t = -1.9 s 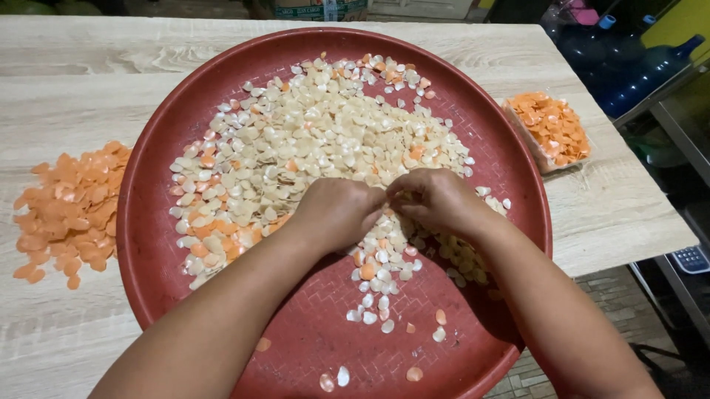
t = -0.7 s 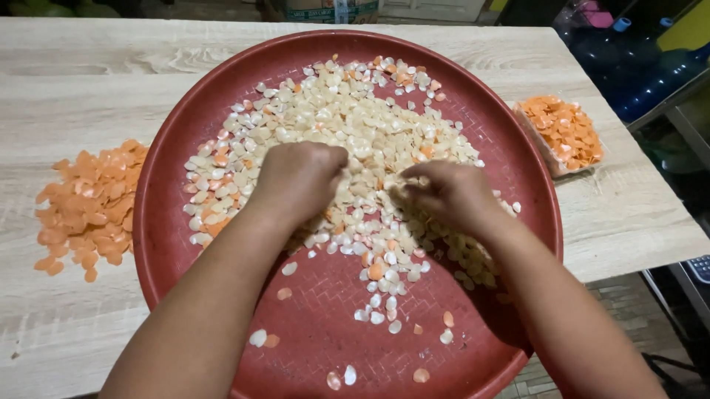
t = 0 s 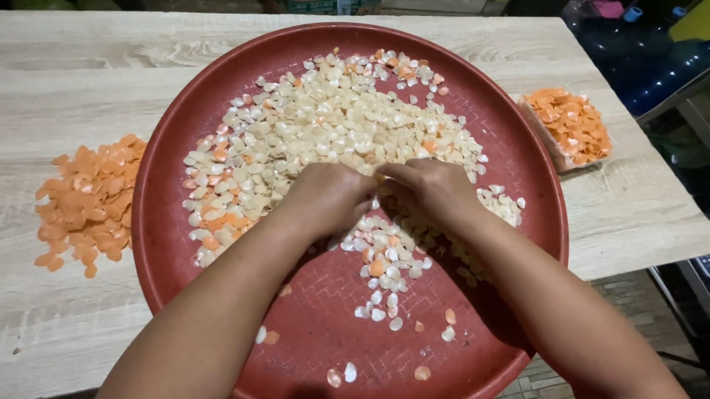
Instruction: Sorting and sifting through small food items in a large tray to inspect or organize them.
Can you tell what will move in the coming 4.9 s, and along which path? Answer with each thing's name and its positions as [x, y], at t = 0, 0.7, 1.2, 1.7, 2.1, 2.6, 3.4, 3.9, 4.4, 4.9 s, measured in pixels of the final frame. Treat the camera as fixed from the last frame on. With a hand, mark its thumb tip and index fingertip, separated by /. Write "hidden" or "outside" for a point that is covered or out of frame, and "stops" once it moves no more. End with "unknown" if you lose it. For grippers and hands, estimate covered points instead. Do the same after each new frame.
handful of orange chips: hidden hidden hidden hidden hidden hidden [459, 176] [472, 167] [484, 158] [497, 149]
left hand: [367, 204]/[369, 199] [384, 210]/[386, 208] [379, 202]/[384, 202] [355, 146]/[359, 149] [350, 131]/[364, 144] [346, 226]/[344, 219] [358, 234]/[359, 232] [366, 237]/[368, 231] [371, 170]/[372, 167] [366, 147]/[375, 162]
right hand: [392, 181]/[384, 171] [401, 217]/[399, 207] [404, 215]/[399, 206] [415, 205]/[408, 201] [409, 204]/[403, 195] [381, 260]/[375, 252] [460, 170]/[450, 155] [397, 248]/[393, 245] [421, 220]/[415, 212] [490, 129]/[485, 125]

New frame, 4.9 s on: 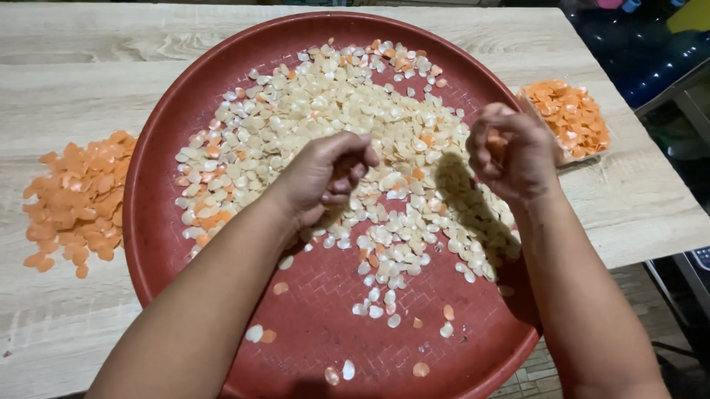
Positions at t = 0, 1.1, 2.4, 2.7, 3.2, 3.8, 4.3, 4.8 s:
handful of orange chips: [496, 145] [515, 144] hidden hidden hidden hidden [438, 168] hidden
left hand: [363, 145]/[372, 160] [395, 225]/[398, 214] [351, 179]/[353, 172] [349, 197]/[350, 191] [357, 187]/[350, 186] [316, 119]/[330, 129] [365, 153]/[365, 156] [376, 198]/[377, 192]
right hand: [490, 125]/[484, 121] [520, 120]/[506, 113] [424, 199]/[417, 171] [405, 221]/[395, 199] [378, 172]/[368, 155] [401, 160]/[396, 152] [421, 150]/[417, 155] [400, 179]/[392, 166]

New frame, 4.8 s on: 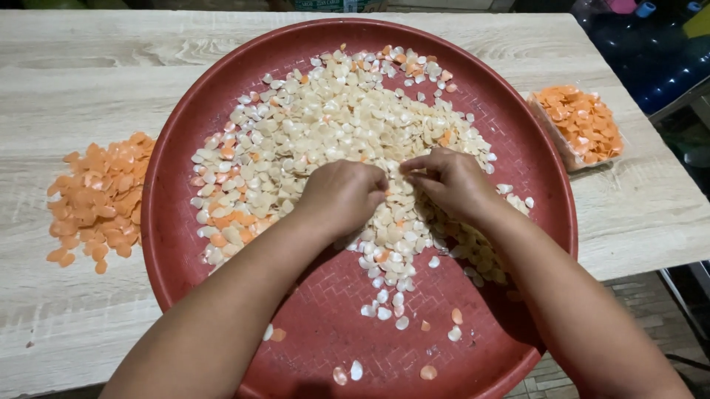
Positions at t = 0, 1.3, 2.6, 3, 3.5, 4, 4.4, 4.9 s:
handful of orange chips: hidden hidden hidden hidden hidden [481, 161] [471, 168] [457, 178]
left hand: [384, 199]/[385, 194] [386, 157]/[388, 167] [393, 177]/[397, 179] [391, 179]/[396, 180] [392, 181]/[396, 183] [392, 179]/[396, 182] [388, 177]/[392, 181] [394, 179]/[396, 185]
right hand: [408, 181]/[400, 168] [408, 177]/[410, 163] [423, 161]/[422, 159] [451, 157]/[448, 155] [430, 189]/[429, 180] [471, 139]/[463, 142] [423, 194]/[425, 185] [421, 185]/[427, 176]

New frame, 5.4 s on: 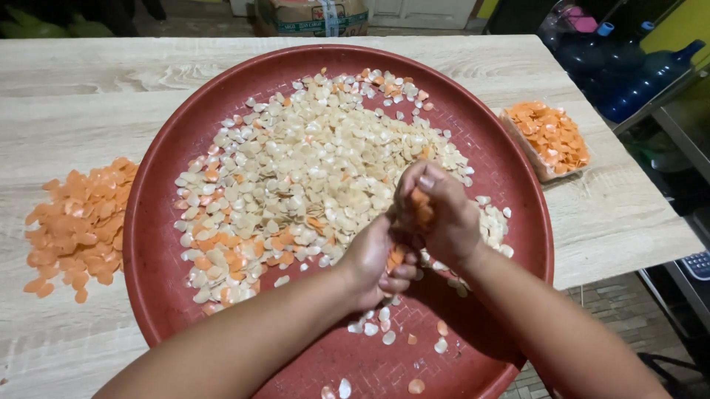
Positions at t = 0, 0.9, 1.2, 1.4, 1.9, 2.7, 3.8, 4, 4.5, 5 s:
handful of orange chips: [420, 207] [383, 231] [332, 178] [205, 111] hidden hidden hidden hidden hidden hidden
left hand: [394, 200]/[421, 238] [391, 198]/[384, 221] [336, 141]/[338, 164] [198, 65]/[204, 101] [72, 174]/[72, 189] [147, 189]/[139, 170] [392, 232]/[397, 171] [365, 202]/[378, 150] [349, 221]/[357, 198] [342, 232]/[351, 212]
right hand: [422, 186]/[402, 191] [421, 194]/[388, 168] [407, 157]/[423, 134] [398, 171]/[412, 142] [393, 178]/[406, 146] [386, 190]/[397, 153] [398, 184]/[402, 152] [397, 189]/[395, 162] [371, 232]/[363, 212] [392, 219]/[384, 215]

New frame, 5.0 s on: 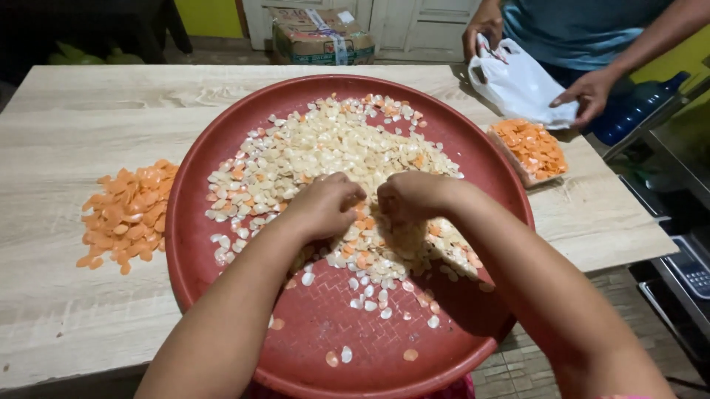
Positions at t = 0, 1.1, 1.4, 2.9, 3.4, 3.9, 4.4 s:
left hand: [351, 221]/[359, 205] [353, 229]/[353, 218] [352, 226]/[351, 222] [356, 213]/[356, 210] [347, 197]/[343, 195] [341, 221]/[343, 215] [352, 217]/[349, 215]
right hand: [394, 214]/[387, 211] [372, 233]/[370, 224] [375, 236]/[369, 224] [376, 199]/[376, 195] [358, 224]/[355, 212] [383, 201]/[382, 191] [373, 202]/[372, 196]

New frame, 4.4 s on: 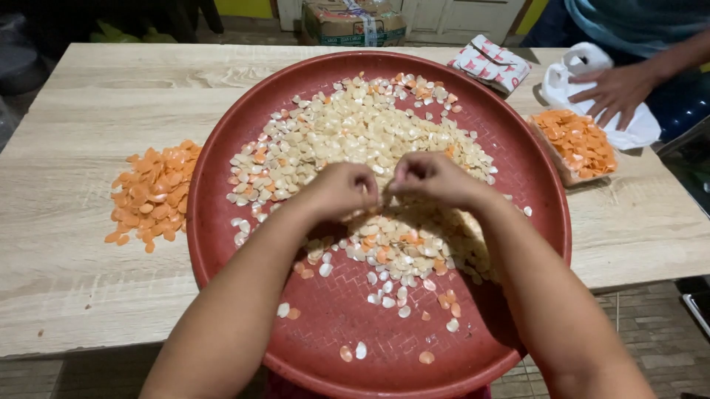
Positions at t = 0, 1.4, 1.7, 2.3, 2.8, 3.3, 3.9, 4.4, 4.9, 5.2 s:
left hand: [374, 209]/[371, 207] [354, 206]/[351, 205] [352, 212]/[348, 208] [359, 181]/[355, 185] [316, 125]/[322, 132] [365, 182]/[364, 177] [383, 201]/[388, 178] [359, 226]/[362, 204] [360, 210]/[363, 204] [383, 232]/[382, 225]
right hand: [397, 194]/[397, 187] [387, 187]/[391, 177] [407, 162]/[412, 154] [400, 168]/[396, 164] [344, 225]/[346, 218] [439, 142]/[439, 133] [439, 169]/[443, 150] [409, 222]/[399, 198] [415, 205]/[411, 198] [396, 228]/[397, 207]

